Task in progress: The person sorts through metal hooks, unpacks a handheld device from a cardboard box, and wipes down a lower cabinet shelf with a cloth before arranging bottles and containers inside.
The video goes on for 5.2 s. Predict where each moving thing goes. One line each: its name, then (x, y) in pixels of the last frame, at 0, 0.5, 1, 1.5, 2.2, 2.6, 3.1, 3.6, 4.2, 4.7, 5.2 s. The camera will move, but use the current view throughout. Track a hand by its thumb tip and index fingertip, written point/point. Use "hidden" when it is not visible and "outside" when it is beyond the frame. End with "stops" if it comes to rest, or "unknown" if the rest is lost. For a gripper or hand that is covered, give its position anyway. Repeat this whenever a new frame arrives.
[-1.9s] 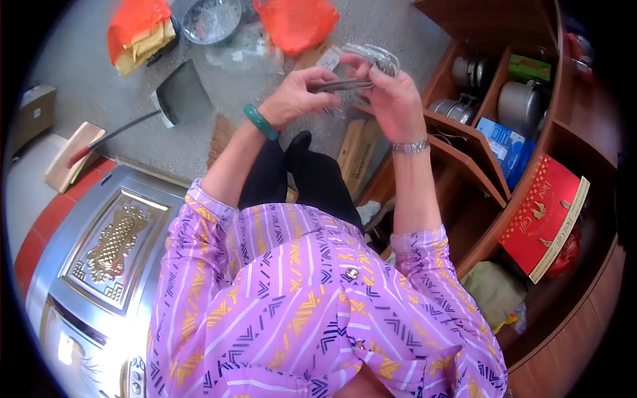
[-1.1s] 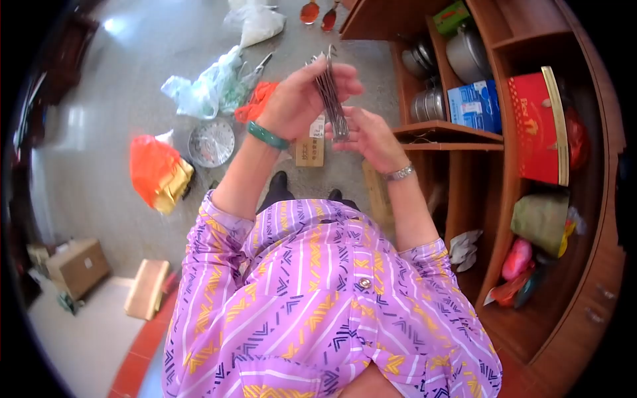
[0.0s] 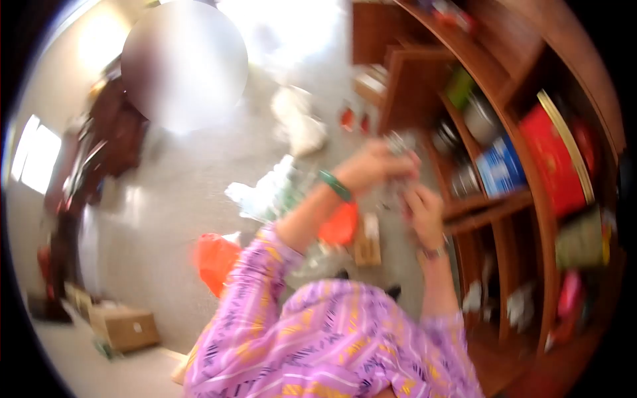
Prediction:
bunch of metal S-hooks: (400, 164) (375, 174) (378, 171) (405, 182) (423, 184) (428, 186) (434, 183) (438, 184) (434, 187) (442, 188) (438, 184)
single metal S-hook: hidden hidden hidden (425, 164) (439, 169) (440, 179) (452, 182) (474, 184) (472, 184) (460, 187) (466, 185)
left hand: (410, 164)/(413, 165) (388, 153)/(395, 163) (386, 159)/(397, 156) (413, 172)/(428, 167) (434, 167)/(443, 166) (437, 168)/(446, 169) (451, 189)/(452, 186) (445, 170)/(450, 178) (430, 152)/(446, 158) (442, 154)/(460, 166) (446, 166)/(455, 172)
right hand: (408, 192)/(402, 198) (384, 191)/(389, 194) (400, 190)/(399, 188) (424, 198)/(421, 197) (444, 198)/(440, 198) (442, 201)/(435, 204) (457, 189)/(456, 184) (493, 178)/(486, 180) (497, 179)/(493, 179) (463, 180)/(465, 182) (467, 183)/(469, 185)

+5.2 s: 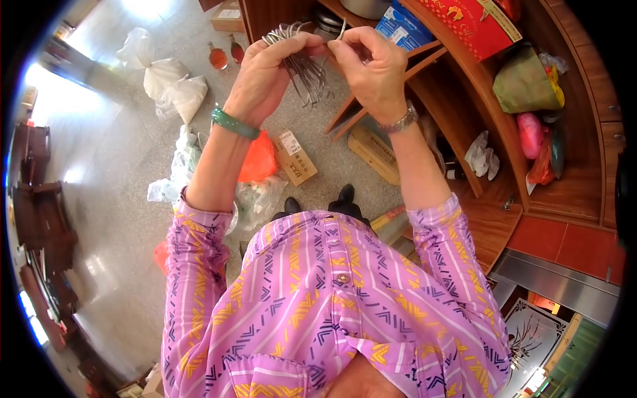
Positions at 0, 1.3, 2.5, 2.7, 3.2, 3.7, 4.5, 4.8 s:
bunch of metal S-hooks: (300, 62) (285, 66) (320, 74) (324, 64) (318, 69) (320, 94) (315, 109) (319, 109)
single metal S-hook: (336, 45) (342, 61) (343, 55) (349, 55) hidden hidden hidden hidden
left hand: (298, 36)/(316, 38) (279, 29)/(300, 33) (315, 23)/(338, 32) (344, 51)/(347, 43) (341, 82)/(342, 81) (320, 102)/(333, 97) (286, 78)/(305, 98) (288, 69)/(305, 88)
right hand: (336, 42)/(341, 43) (366, 32)/(358, 41) (341, 51)/(346, 50) (341, 57)/(351, 54) (372, 59)/(363, 41) (374, 64)/(337, 54) (357, 82)/(340, 56) (345, 87)/(339, 82)

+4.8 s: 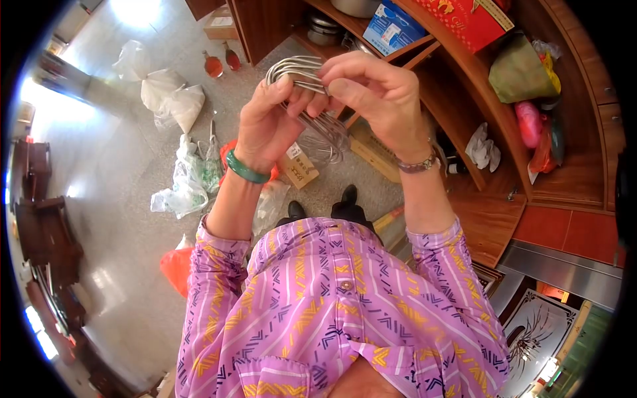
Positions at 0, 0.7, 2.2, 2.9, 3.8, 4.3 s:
bunch of metal S-hooks: (312, 109) (319, 115) (340, 123) (319, 107) (303, 119) (302, 122)
single metal S-hook: hidden hidden hidden hidden (345, 98) (332, 102)
left hand: (279, 72)/(296, 90) (303, 73)/(331, 83) (322, 75)/(332, 78) (267, 71)/(290, 71) (289, 78)/(308, 80) (291, 81)/(309, 80)
right hand: (336, 86)/(329, 81) (345, 70)/(344, 69) (354, 85)/(348, 85) (352, 101)/(348, 104) (349, 88)/(345, 89) (335, 98)/(330, 101)

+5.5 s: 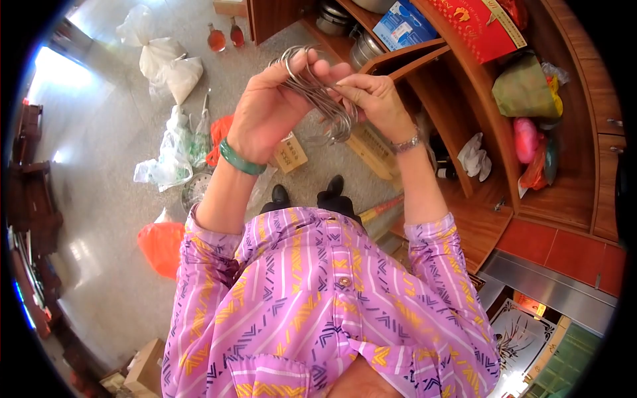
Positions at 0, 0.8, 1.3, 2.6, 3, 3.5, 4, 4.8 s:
bunch of metal S-hooks: (316, 94) (323, 109) (317, 112) (320, 119) (318, 122) (320, 123) (302, 110) (292, 114)
single metal S-hook: (330, 88) (338, 106) (335, 108) (359, 81) (376, 73) (368, 78) (359, 90) (328, 82)
left hand: (292, 55)/(312, 57) (285, 73)/(307, 86) (299, 73)/(316, 81) (306, 77)/(318, 84) (296, 80)/(309, 83) (325, 107)/(331, 102) (319, 123)/(322, 112) (324, 128)/(323, 113)
right hand: (340, 89)/(332, 93) (356, 87)/(349, 92) (343, 97)/(338, 102) (382, 49)/(366, 46) (407, 44)/(392, 41) (405, 54)/(389, 50) (387, 76)/(382, 64) (333, 113)/(328, 98)

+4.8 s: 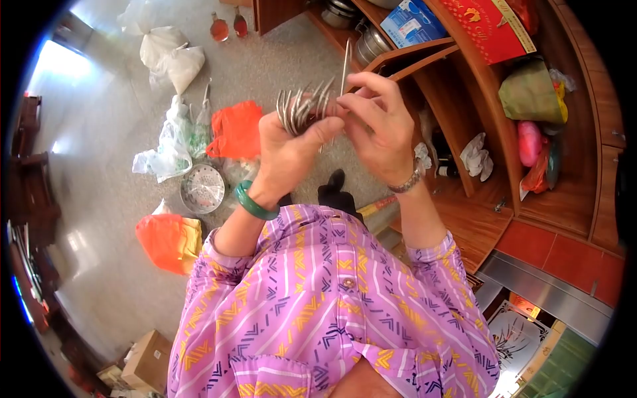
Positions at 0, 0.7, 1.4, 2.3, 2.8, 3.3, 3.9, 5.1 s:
bunch of metal S-hooks: (306, 109) (311, 119) (324, 104) (322, 91) (335, 116) (329, 113) (319, 114) (313, 111)
single metal S-hook: (344, 78) (337, 107) hidden hidden hidden hidden hidden hidden
left hand: (339, 126)/(338, 110) (321, 93)/(331, 94) (338, 79)/(351, 83) (348, 111)/(344, 114) (351, 134)/(355, 127) (341, 132)/(346, 121) (336, 101)/(349, 116) (320, 95)/(326, 75)
right hand: (348, 111)/(345, 95) (341, 104)/(341, 97) (324, 125)/(320, 103) (336, 113)/(323, 110) (360, 113)/(360, 107) (357, 119)/(361, 116) (360, 104)/(365, 101) (369, 117)/(365, 111)

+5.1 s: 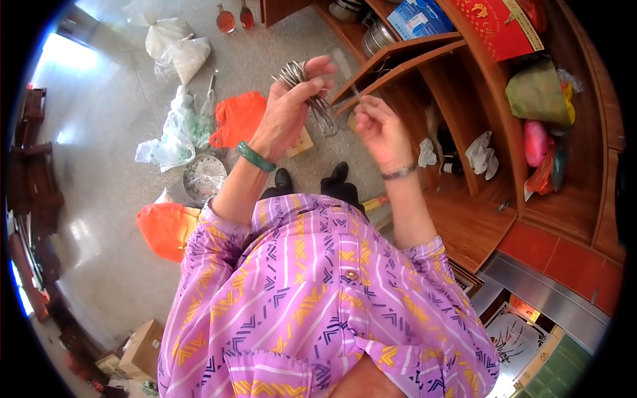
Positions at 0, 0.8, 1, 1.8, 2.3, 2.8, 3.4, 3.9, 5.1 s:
bunch of metal S-hooks: (312, 98) (325, 116) (321, 100) (327, 105) (337, 113) (332, 115) (332, 118) (323, 101) hidden
single metal S-hook: (352, 88) (356, 66) (335, 84) hidden hidden hidden hidden hidden hidden
left hand: (318, 81)/(325, 61) (324, 83)/(339, 81) (303, 65)/(325, 61) (346, 127)/(343, 136) (362, 148)/(360, 133) (359, 148)/(361, 131) (353, 148)/(356, 125) (341, 120)/(338, 110) (337, 119)/(347, 102)
right hand: (369, 106)/(366, 99) (384, 96)/(391, 86) (369, 108)/(372, 100) (365, 77)/(347, 74) (368, 79)/(348, 76) (366, 89)/(350, 92) (344, 102)/(335, 96) (336, 97)/(338, 93) (325, 109)/(324, 96)

